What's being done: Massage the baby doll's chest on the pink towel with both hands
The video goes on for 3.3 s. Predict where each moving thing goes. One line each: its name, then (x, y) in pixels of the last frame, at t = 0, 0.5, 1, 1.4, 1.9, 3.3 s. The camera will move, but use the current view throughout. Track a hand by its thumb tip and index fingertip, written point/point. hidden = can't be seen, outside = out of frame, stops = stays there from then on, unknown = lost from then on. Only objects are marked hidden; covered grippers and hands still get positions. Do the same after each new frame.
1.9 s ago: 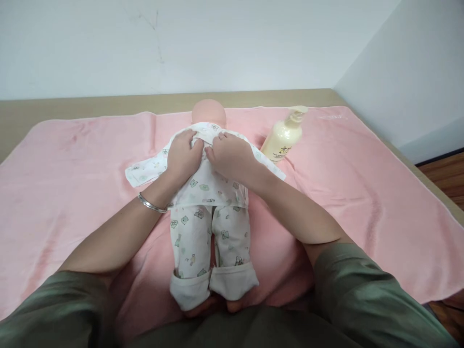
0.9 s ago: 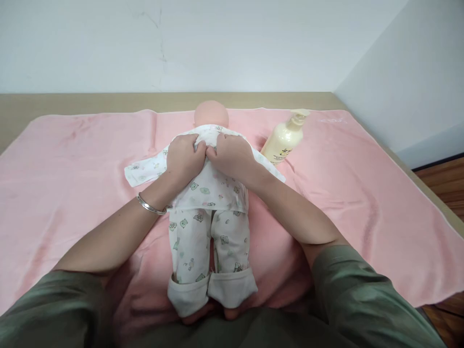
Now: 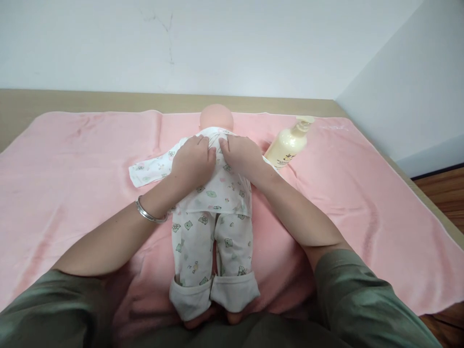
left hand: (211, 146)/(211, 151) (216, 149)/(213, 141) (211, 146)/(213, 147) (207, 143)/(211, 148) (211, 143)/(213, 146) (211, 144)/(211, 151)
right hand: (221, 138)/(226, 150) (224, 136)/(227, 152) (219, 140)/(225, 140) (214, 150)/(219, 139) (220, 139)/(225, 144) (218, 144)/(223, 146)

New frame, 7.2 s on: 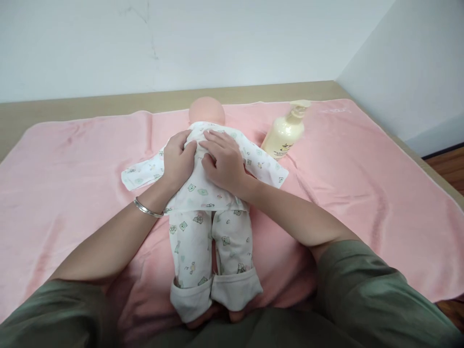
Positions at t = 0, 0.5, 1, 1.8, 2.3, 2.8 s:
left hand: (192, 141)/(199, 133) (192, 141)/(198, 133) (192, 142)/(197, 133) (256, 103)/(268, 103) (259, 90)/(281, 87) (222, 92)/(240, 106)
right hand: (208, 151)/(195, 143) (200, 158)/(192, 152) (246, 145)/(234, 114) (365, 78)/outside (274, 69)/(269, 92) (271, 102)/(271, 114)

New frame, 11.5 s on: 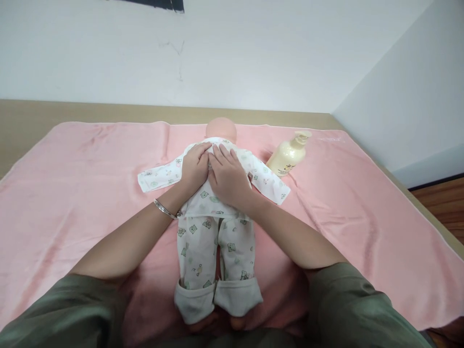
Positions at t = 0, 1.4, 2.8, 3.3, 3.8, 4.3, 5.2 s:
left hand: (205, 153)/(213, 145) (204, 152)/(213, 145) (205, 152)/(210, 144) (215, 158)/(218, 148) (217, 158)/(218, 151) (217, 159)/(220, 159) (207, 153)/(214, 149)
right hand: (211, 167)/(205, 152) (219, 155)/(226, 139) (223, 155)/(226, 141) (222, 158)/(225, 151) (223, 153)/(227, 144) (224, 152)/(224, 152) (221, 161)/(224, 148)

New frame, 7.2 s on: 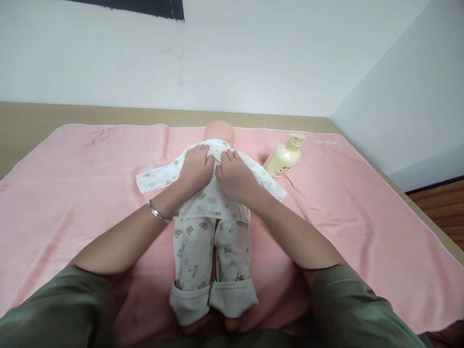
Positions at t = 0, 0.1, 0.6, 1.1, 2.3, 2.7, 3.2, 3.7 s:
left hand: (210, 154)/(214, 151) (212, 159)/(214, 151) (210, 153)/(214, 151) (210, 156)/(212, 149) (211, 157)/(208, 148) (216, 162)/(210, 148) (212, 159)/(214, 150) (211, 155)/(212, 147)
right hand: (218, 165)/(221, 153) (220, 157)/(224, 150) (219, 163)/(216, 155) (217, 165)/(221, 150) (220, 160)/(222, 149) (225, 157)/(222, 149) (221, 160)/(229, 147) (216, 167)/(224, 151)

